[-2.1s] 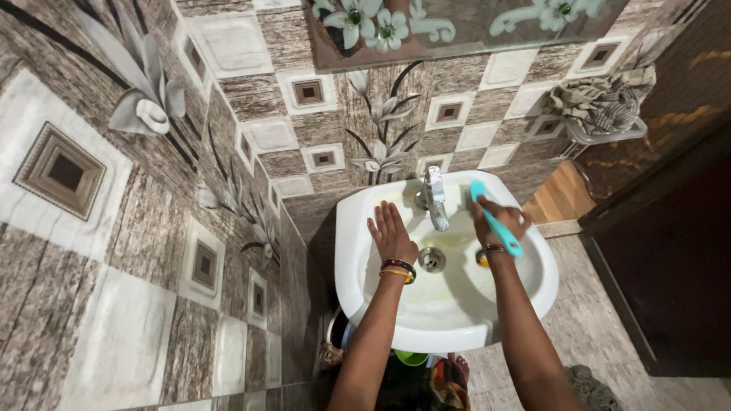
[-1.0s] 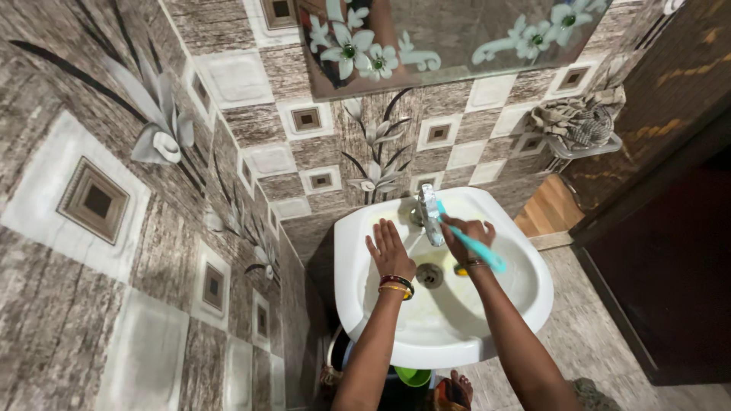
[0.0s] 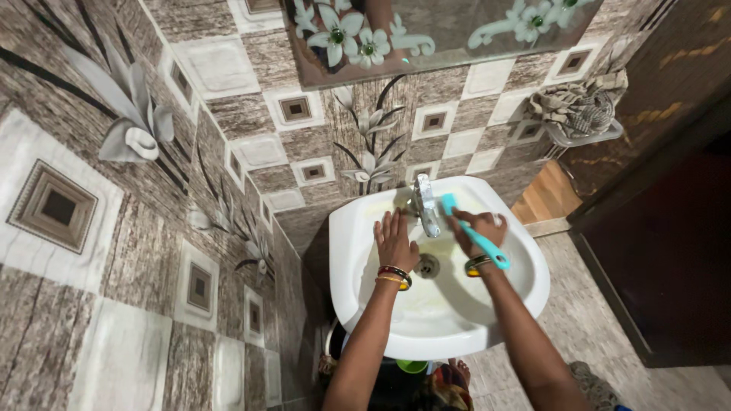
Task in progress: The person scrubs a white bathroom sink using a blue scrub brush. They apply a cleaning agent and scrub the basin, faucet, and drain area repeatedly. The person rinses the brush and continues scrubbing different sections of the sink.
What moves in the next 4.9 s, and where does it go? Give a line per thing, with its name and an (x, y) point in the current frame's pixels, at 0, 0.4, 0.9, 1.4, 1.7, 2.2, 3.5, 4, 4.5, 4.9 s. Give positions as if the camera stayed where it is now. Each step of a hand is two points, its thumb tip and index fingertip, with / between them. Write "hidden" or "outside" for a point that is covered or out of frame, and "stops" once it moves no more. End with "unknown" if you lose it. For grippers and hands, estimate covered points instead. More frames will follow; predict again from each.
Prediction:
left hand: (413, 244)/(403, 213) (415, 244)/(402, 210) (413, 244)/(405, 214) (412, 244)/(405, 216) (412, 244)/(406, 215) (414, 244)/(407, 215) (426, 256)/(417, 241) (427, 249)/(421, 236) (425, 251)/(424, 238) (421, 255)/(419, 243)
right hand: (450, 220)/(455, 213) (446, 223)/(451, 213) (458, 216)/(464, 207) (456, 208)/(462, 201) (446, 219)/(451, 208) (453, 224)/(464, 216) (446, 241)/(443, 230) (464, 232)/(454, 231) (492, 224)/(549, 200) (500, 259)/(527, 218)

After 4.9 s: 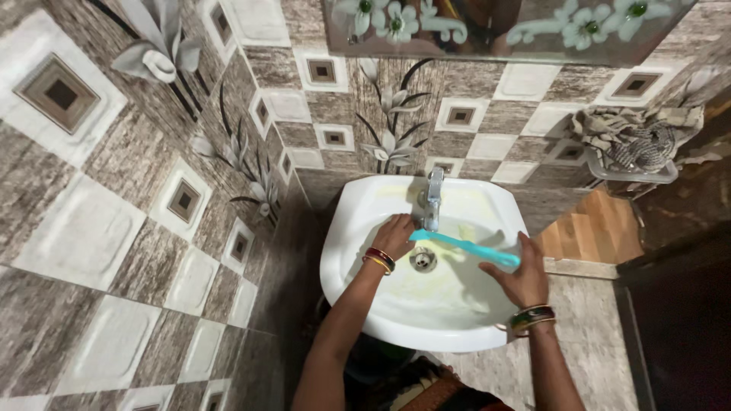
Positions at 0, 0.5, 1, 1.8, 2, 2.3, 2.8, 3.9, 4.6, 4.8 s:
turquoise long-handled scrub brush: (466, 247) (468, 258) (464, 256) (486, 255) (484, 258) (466, 251) (441, 247) (433, 256) (431, 268) (439, 274)
left hand: (411, 241)/(412, 229) (415, 244)/(420, 231) (381, 205)/(378, 200) (399, 222)/(398, 222) (394, 217)/(392, 216) (387, 213)/(385, 212) (383, 212)/(382, 212) (349, 211)/(361, 208) (343, 216)/(357, 214) (338, 213)/(359, 213)
right hand: (479, 264)/(522, 231) (433, 247)/(431, 230) (433, 252)/(423, 235) (459, 237)/(449, 220) (459, 241)/(446, 226) (444, 240)/(428, 227) (411, 246)/(401, 228) (399, 248)/(398, 232) (387, 267)/(403, 265) (388, 271)/(403, 274)

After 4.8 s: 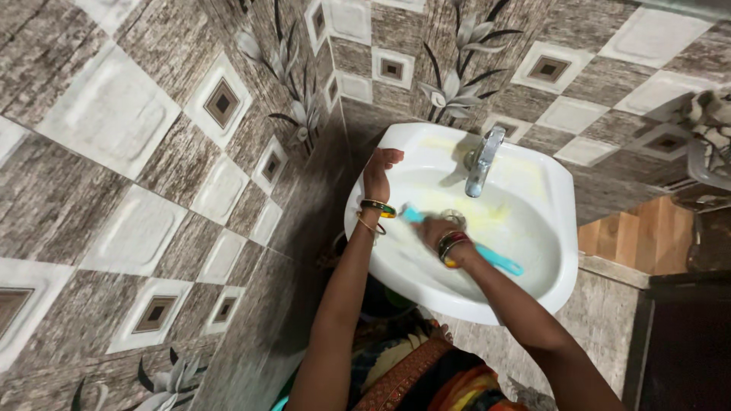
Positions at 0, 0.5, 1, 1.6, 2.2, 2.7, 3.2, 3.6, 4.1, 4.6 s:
turquoise long-handled scrub brush: (463, 240) (470, 243) (488, 259) (511, 270) (592, 245) (574, 258) (541, 272) (488, 265) (448, 244) (440, 232)
left hand: (378, 151)/(399, 157) (389, 157)/(404, 160) (410, 160)/(417, 172) (411, 160)/(417, 174) (409, 158)/(416, 175) (409, 156)/(416, 172) (410, 157)/(417, 171) (409, 158)/(415, 171) (387, 156)/(400, 158) (358, 175)/(375, 168)
right hand: (412, 223)/(425, 230) (420, 233)/(428, 223) (435, 253)/(431, 232) (450, 276)/(440, 251) (523, 259)/(524, 255) (506, 271)/(510, 267) (477, 280)/(466, 263) (432, 263)/(429, 239) (406, 233)/(402, 212) (399, 225)/(395, 202)

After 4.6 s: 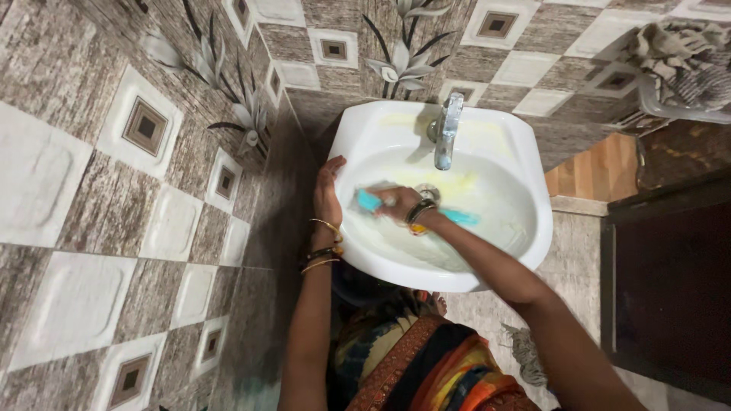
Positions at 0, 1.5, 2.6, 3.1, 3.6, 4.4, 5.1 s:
turquoise long-handled scrub brush: (417, 210) (448, 183) (436, 182) (401, 193) (442, 185) (483, 195) (533, 208)
left hand: (323, 170)/(339, 159) (318, 170)/(340, 166) (313, 171)/(335, 166) (310, 171)/(329, 161) (307, 176)/(324, 166) (317, 175)/(331, 169) (327, 171)/(333, 170)
right hand: (375, 211)/(366, 188) (405, 176)/(398, 165) (398, 168)/(398, 149) (364, 184)/(365, 166) (399, 174)/(395, 158) (442, 178)/(445, 169) (490, 201)/(480, 190)

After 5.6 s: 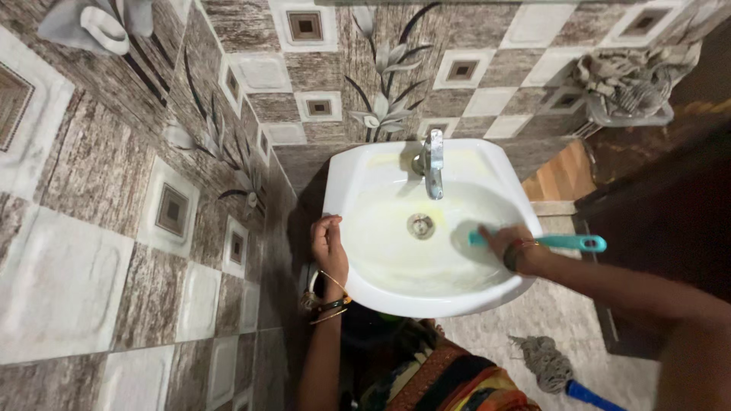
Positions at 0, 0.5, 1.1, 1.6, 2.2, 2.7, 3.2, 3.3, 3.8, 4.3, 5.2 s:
turquoise long-handled scrub brush: (537, 240) (513, 197) (517, 224) (534, 226) (479, 255) (479, 241) (501, 231) (469, 239) (483, 240) (492, 237) (421, 254)
right hand: (502, 242)/(482, 224) (474, 197)/(465, 187) (480, 230)/(469, 219) (506, 259)/(506, 249) (442, 284)/(431, 274) (440, 241)/(433, 223) (458, 237)/(448, 222) (428, 247)/(418, 227) (439, 257)/(426, 239) (445, 273)/(428, 260) (376, 261)/(368, 241)

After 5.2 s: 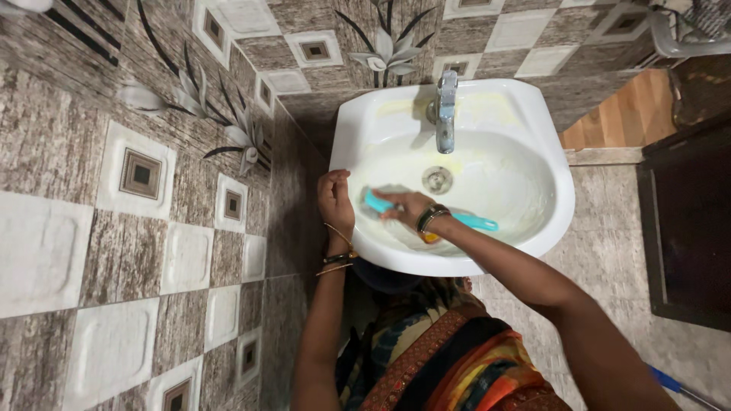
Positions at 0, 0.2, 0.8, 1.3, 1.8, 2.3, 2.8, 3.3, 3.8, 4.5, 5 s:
turquoise long-handled scrub brush: (432, 213) (507, 208) (479, 216) (463, 220) (464, 216) (478, 195) (520, 186) (512, 202) (453, 212) (513, 198) (495, 215)
right hand: (383, 219)/(377, 197) (451, 234)/(440, 211) (426, 238)/(411, 215) (412, 241)/(395, 218) (418, 240)/(402, 219) (427, 216)/(414, 191) (469, 221)/(451, 204) (461, 244)/(439, 226) (409, 237)/(391, 218) (467, 240)/(449, 222) (443, 243)/(428, 222)

